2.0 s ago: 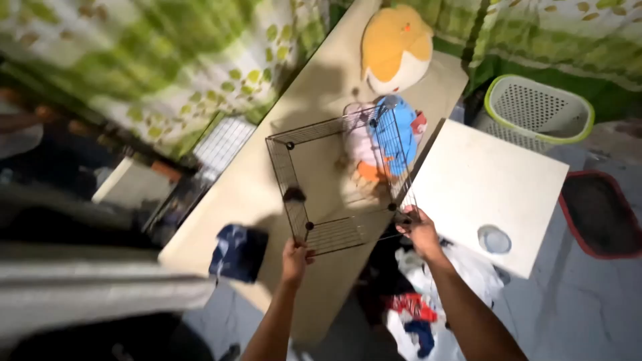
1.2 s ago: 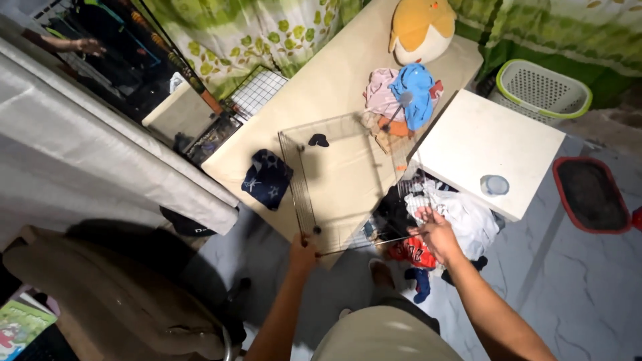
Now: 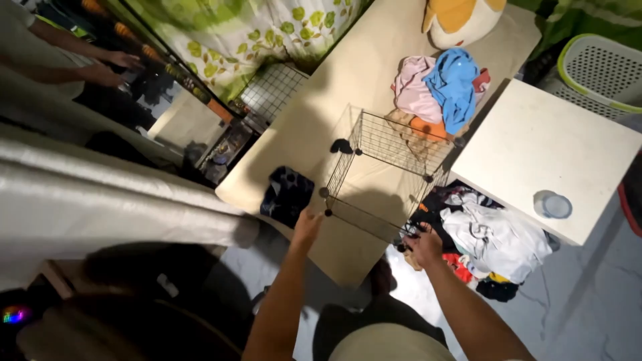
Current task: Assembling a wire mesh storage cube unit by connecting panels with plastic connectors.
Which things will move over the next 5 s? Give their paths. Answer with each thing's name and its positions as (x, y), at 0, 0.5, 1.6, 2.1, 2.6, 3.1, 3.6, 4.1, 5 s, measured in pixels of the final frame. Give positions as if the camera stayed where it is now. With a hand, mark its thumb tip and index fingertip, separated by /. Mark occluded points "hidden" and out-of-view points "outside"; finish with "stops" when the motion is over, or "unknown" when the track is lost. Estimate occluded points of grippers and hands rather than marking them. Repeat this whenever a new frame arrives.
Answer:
black wire mesh cube frame: (381, 178) (360, 170) (373, 200) (373, 200) (373, 200) (373, 200) (364, 122) (440, 149) outside
square black wire grid panel: (273, 92) (273, 92) (273, 92) (291, 44) outside outside (245, 8) outside hidden
round black plastic connector: hidden hidden (353, 126) (342, 79) (377, 19) (347, 33) (312, 17) (389, 19) outside
round black plastic connector: hidden hidden hidden hidden hidden hidden (146, 113) (192, 114) (504, 132)
left hand: (322, 213)/(313, 208) (268, 188)/(256, 181) (299, 192)/(298, 169) (291, 166)/(285, 145) (298, 137)/(286, 119) (265, 105)/(270, 98) (237, 121)/(239, 113) (284, 132)/(284, 120) (537, 226)/(547, 219)
right hand: (417, 233)/(420, 225) (371, 216)/(372, 213) (305, 143)/(303, 145) (299, 115)/(301, 113) (323, 92)/(327, 86) (325, 125)/(324, 122) (364, 144)/(371, 145) (460, 190)/(458, 186) outside

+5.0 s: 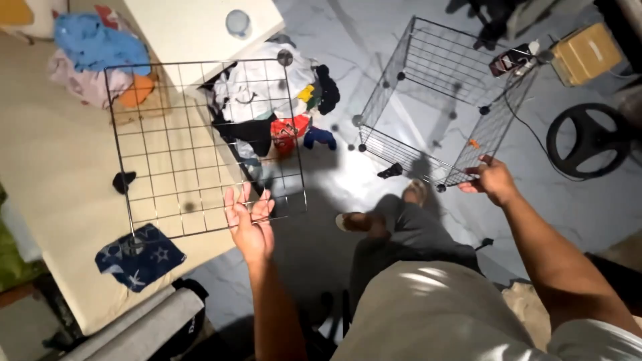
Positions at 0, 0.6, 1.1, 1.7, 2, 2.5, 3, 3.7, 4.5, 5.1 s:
black wire mesh cube frame: (443, 105) (477, 88) (445, 85) (447, 82) (447, 103) (446, 103) (428, 115) (420, 126) (417, 117) (413, 130)
square black wire grid panel: (206, 145) (285, 92) (336, 62) (362, 10) (364, 43) (351, 84) (349, 89) (325, 96) (319, 105) (376, 101)
round black plastic connector: (285, 58) (366, 30) (397, 35) (406, 33) (410, 31) (387, 84) (374, 82) (354, 82) (350, 93) (432, 94)
round black plastic connector: (135, 244) (212, 179) (275, 107) (310, 37) (310, 72) (303, 109) (314, 116) (289, 130) (280, 138) (323, 138)
left hand: (234, 205)/(231, 190) (305, 159)/(298, 146) (343, 106)/(337, 100) (368, 45)/(362, 37) (363, 83)/(360, 76) (350, 122)/(350, 118) (351, 123)/(351, 122) (334, 129)/(333, 126) (327, 139)/(327, 136) (355, 128)/(357, 128)
right hand: (478, 166)/(480, 156) (512, 134)/(509, 124) (481, 119)/(480, 111) (486, 105)/(502, 95) (401, 122)/(405, 118) (446, 131)/(444, 126) (441, 147)/(438, 141) (437, 147)/(457, 141) (402, 146)/(420, 145) (426, 171)/(429, 167)

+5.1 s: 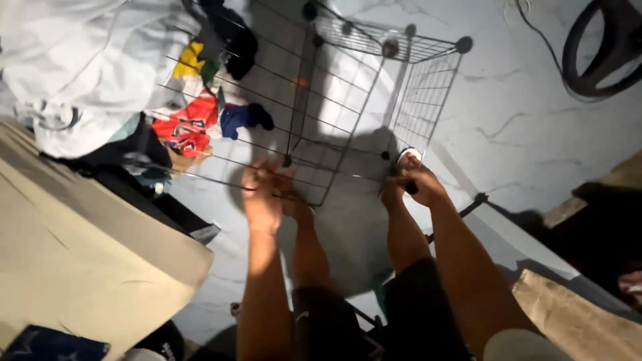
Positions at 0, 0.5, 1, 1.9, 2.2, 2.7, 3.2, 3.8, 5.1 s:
black wire mesh cube frame: (371, 100) (390, 100) (379, 103) (379, 103) (379, 103) (379, 103) (376, 103) (424, 87) (442, 98)
square black wire grid panel: (281, 105) (373, 117) (391, 124) (358, 156) (353, 165) (325, 152) (260, 164) (216, 153) (325, 117)
round black plastic connector: (390, 47) (473, 84) (479, 72) (455, 139) (447, 149) (427, 95) (341, 85) (310, 69) (433, 57)
round black plastic connector: (213, 192) (272, 167) (312, 166) (254, 199) (253, 205) (251, 209) (206, 243) (156, 238) (261, 181)
left hand: (258, 170)/(265, 161) (359, 181)/(363, 175) (347, 191)/(356, 186) (279, 209)/(301, 204) (279, 213)/(295, 213) (277, 210)/(297, 204) (231, 239)/(247, 231) (184, 227)/(203, 226) (279, 187)/(301, 184)
right hand: (404, 171)/(407, 160) (456, 150)/(440, 146) (459, 142)/(453, 136) (468, 138)/(458, 133) (462, 139)/(448, 141) (443, 152)/(443, 146) (416, 167)/(417, 147) (399, 155)/(415, 132) (475, 148)/(474, 143)

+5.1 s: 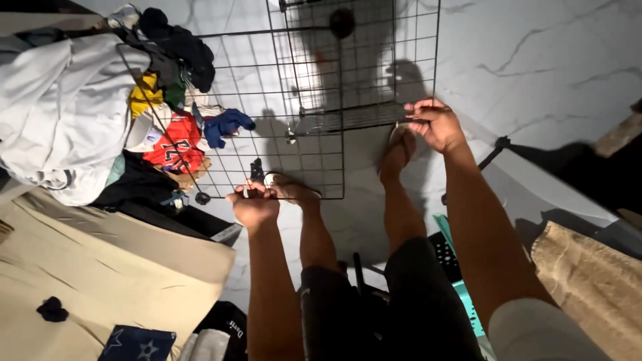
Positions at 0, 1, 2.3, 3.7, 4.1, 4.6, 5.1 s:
black wire mesh cube frame: (361, 65) (299, 65) (283, 68) stops
square black wire grid panel: (251, 120) (218, 143) (209, 135) (206, 225) (234, 207) (230, 217) (302, 118)
round black plastic connector: (342, 23) (290, 58) hidden (209, 166) (335, 64) (370, 202) (365, 173)
round black plastic connector: (202, 198) (122, 236) hidden hidden hidden (36, 234) hidden
left hand: (225, 197)/(241, 191) (179, 218)/(195, 213) (142, 204)/(176, 196) (207, 186)/(202, 198) (197, 191)/(192, 203) (141, 192)/(160, 181) (220, 139)/(218, 122)
right hand: (419, 107)/(418, 102) (306, 158)/(301, 155) (394, 143)/(397, 140) (206, 177)/(202, 156) (332, 23)/(334, 30) (355, 182)/(354, 188) (367, 141)/(363, 148)

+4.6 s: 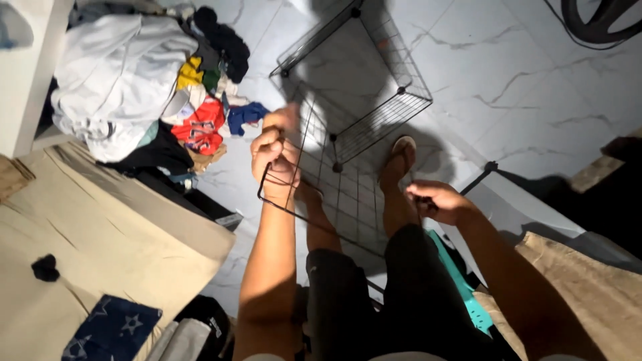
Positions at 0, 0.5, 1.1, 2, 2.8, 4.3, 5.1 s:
square black wire grid panel: (336, 186) (373, 122) (391, 89) (388, 69) (376, 56) (361, 80) (376, 91)
round black plastic connector: (424, 206) (422, 180) (418, 151) hidden (424, 144) hidden hidden
round black plastic connector: (277, 142) hidden hidden outside outside outside outside
left hand: (269, 147)/(279, 144) (301, 125)/(303, 110) (308, 56)/(308, 51) outside (343, 17)/(326, 17) (307, 7)/(302, 1) outside
right hand: (413, 186)/(410, 192) (422, 154)/(417, 159) (418, 142)/(416, 140) (394, 139)/(406, 126) (414, 138)/(417, 140) (381, 139)/(386, 144) (394, 147)/(397, 148)

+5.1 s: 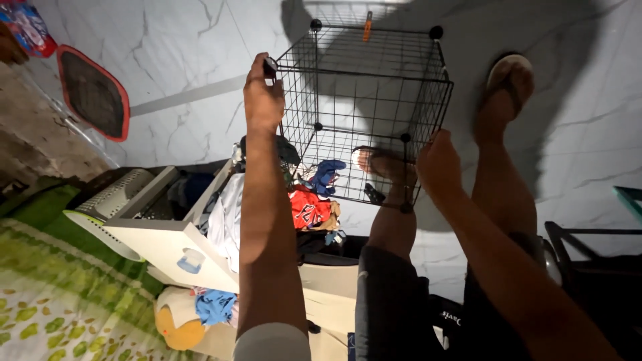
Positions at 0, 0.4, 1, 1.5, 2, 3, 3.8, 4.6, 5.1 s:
square black wire grid panel: (361, 130) (357, 128) (342, 132) (346, 132) (349, 127) (350, 118) (350, 119) stops
round black plastic connector: hidden hidden hidden (392, 156) (462, 82) (443, 88) (445, 82) stops
left hand: (276, 82)/(265, 52) (271, 80)/(268, 53) (389, 155)/(385, 154) (383, 141)/(397, 138) (436, 101)/(422, 91) (431, 102)/(428, 96) (433, 106)/(432, 99) stops
right hand: (428, 144)/(434, 139) (416, 147)/(431, 138) (417, 139)/(432, 138) (392, 159)/(387, 144) (458, 90)/(455, 78) (440, 100)/(433, 83) (454, 84)/(440, 76) (453, 88)/(443, 81) (460, 80)/(449, 73)

